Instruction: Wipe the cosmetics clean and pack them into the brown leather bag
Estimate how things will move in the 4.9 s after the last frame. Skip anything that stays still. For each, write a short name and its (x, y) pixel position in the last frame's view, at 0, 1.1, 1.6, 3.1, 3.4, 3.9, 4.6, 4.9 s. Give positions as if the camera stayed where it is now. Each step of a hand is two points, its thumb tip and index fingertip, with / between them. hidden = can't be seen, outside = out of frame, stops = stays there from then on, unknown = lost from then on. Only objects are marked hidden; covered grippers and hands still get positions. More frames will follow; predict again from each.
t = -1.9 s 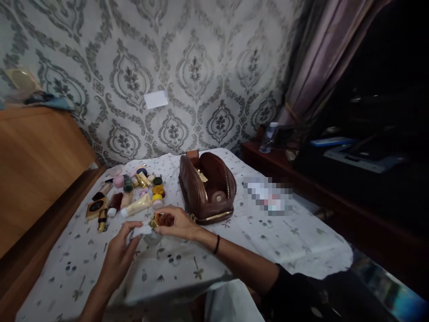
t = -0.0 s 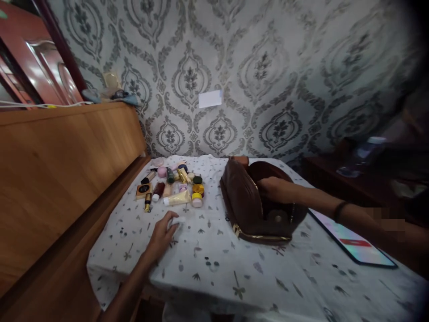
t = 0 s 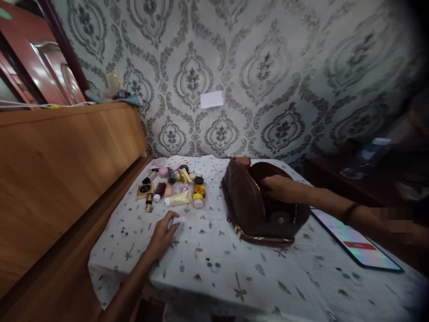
white wipe: (178, 221) (170, 205) hidden (190, 206) (189, 210) (195, 213) (186, 212) (188, 213)
small jar with yellow lid: (198, 200) (198, 200) (197, 201) (196, 213) (197, 214) (200, 215) (195, 218) (194, 218)
left hand: (177, 224)/(178, 220) (167, 209)/(171, 205) (167, 209)/(171, 205) (190, 206)/(194, 206) (190, 209)/(194, 207) (192, 216)/(195, 207) (186, 211)/(190, 207) (189, 215)/(192, 210)
right hand: (264, 191)/(263, 196) (199, 182)/(196, 180) (192, 195)/(202, 184) (193, 221)/(192, 208) (193, 220)/(193, 206) (195, 218)/(195, 209) (196, 224)/(194, 211) (194, 221)/(195, 214)

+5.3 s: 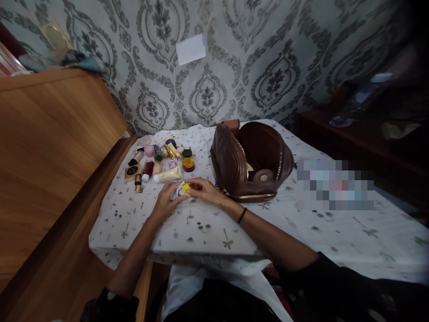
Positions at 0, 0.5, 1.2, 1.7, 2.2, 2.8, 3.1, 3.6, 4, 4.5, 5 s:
white wipe: (177, 191) (181, 191) (179, 188) (180, 187) (180, 187) (180, 186) (182, 186) (180, 186) (181, 183) (179, 185) (181, 190)
small jar with yellow lid: (185, 190) (185, 191) (186, 189) (185, 190) (187, 189) (187, 190) (189, 187) (187, 188) (189, 183) (188, 184) (221, 150)
left hand: (185, 195)/(184, 182) (187, 199)/(185, 181) (184, 195)/(186, 185) (186, 195)/(184, 181) (186, 197)/(184, 182) (187, 197)/(187, 183) (186, 194)/(187, 184) (178, 192)/(187, 182) (177, 192)/(187, 187) (173, 190)/(179, 182) (178, 193)/(181, 186)
right hand: (186, 191)/(182, 183) (185, 193)/(182, 183) (184, 194)/(184, 188) (185, 198)/(186, 186) (185, 198)/(185, 182) (184, 198)/(183, 181) (186, 194)/(185, 183) (187, 194)/(184, 182) (187, 184)/(188, 183) (188, 184)/(186, 183) (225, 160)/(222, 144)

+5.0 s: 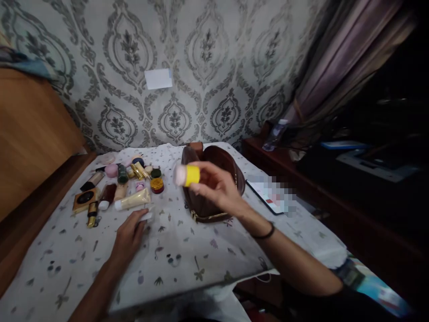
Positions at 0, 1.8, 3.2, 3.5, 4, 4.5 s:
white wipe: (147, 216) (149, 214) (138, 201) (139, 202) (140, 202) (133, 200)
small jar with yellow lid: (187, 175) (216, 195) stops
small jar with dark green lid: (156, 174) (156, 174) (156, 174) (155, 174) (157, 173) (146, 212)
left hand: (144, 221)/(148, 212) (146, 222)/(154, 215) (133, 206)/(139, 197) (134, 206)/(142, 197) (135, 207)/(142, 199) (126, 205)/(132, 197)
right hand: (190, 186)/(187, 169) (204, 163)/(209, 168) (152, 197)/(156, 187) (152, 179)/(158, 170) (153, 176)/(157, 170) (141, 219)/(142, 205)

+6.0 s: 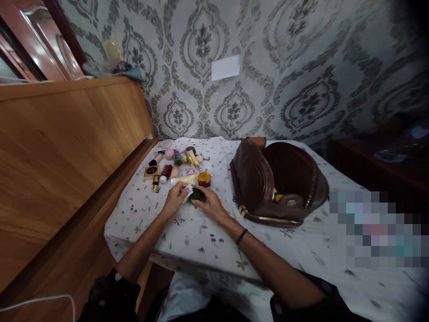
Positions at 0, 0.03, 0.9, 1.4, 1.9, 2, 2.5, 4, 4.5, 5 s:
white wipe: (188, 191) (188, 192) (183, 199) (185, 195) (184, 193) (184, 193) (185, 193) (189, 197) (191, 197) (201, 184)
small jar with dark green lid: (196, 195) (196, 195) (190, 195) (191, 196) (192, 195) (191, 194) (192, 194) (195, 198) (197, 197) (206, 188)
left hand: (189, 188)/(190, 189) (188, 188)/(189, 190) (186, 184)/(186, 190) (190, 190)/(190, 192) (190, 193)/(190, 186) (194, 200)/(191, 186) (194, 199)/(192, 187) (197, 203)/(195, 185) (196, 201)/(198, 187) (195, 200)/(205, 189)
right hand: (193, 200)/(192, 186) (193, 200)/(192, 186) (193, 199)/(191, 187) (191, 198)/(192, 190) (194, 200)/(191, 188) (193, 198)/(193, 190) (196, 197)/(192, 187) (196, 192)/(195, 194) (198, 191)/(196, 192) (205, 181)/(204, 187)

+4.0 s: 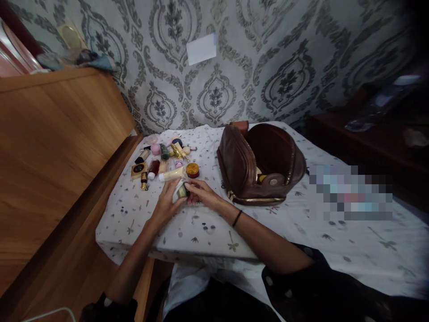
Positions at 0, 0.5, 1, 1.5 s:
white wipe: (178, 191) (179, 191) (187, 176) (178, 191)
small jar with dark green lid: (184, 191) (185, 190) (193, 180) (185, 186)
left hand: (186, 196)/(183, 178) (185, 194)/(185, 180) (183, 193)/(191, 181) (177, 187)/(181, 178)
right hand: (184, 185)/(184, 187) (185, 183)/(185, 185) (192, 172)/(192, 179) (189, 185)/(184, 178)

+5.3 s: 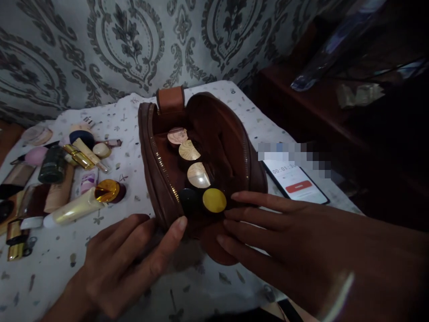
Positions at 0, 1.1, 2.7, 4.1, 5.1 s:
amber jar with gold lid: (109, 191) (109, 191) (109, 191) (104, 193) (100, 194)
left hand: (156, 243)/(182, 222) (158, 246)/(173, 222) (58, 209)/(66, 195) (5, 175)/(9, 156) (18, 160)/(13, 140)
right hand: (238, 250)/(211, 253) (179, 199)/(175, 211) unknown

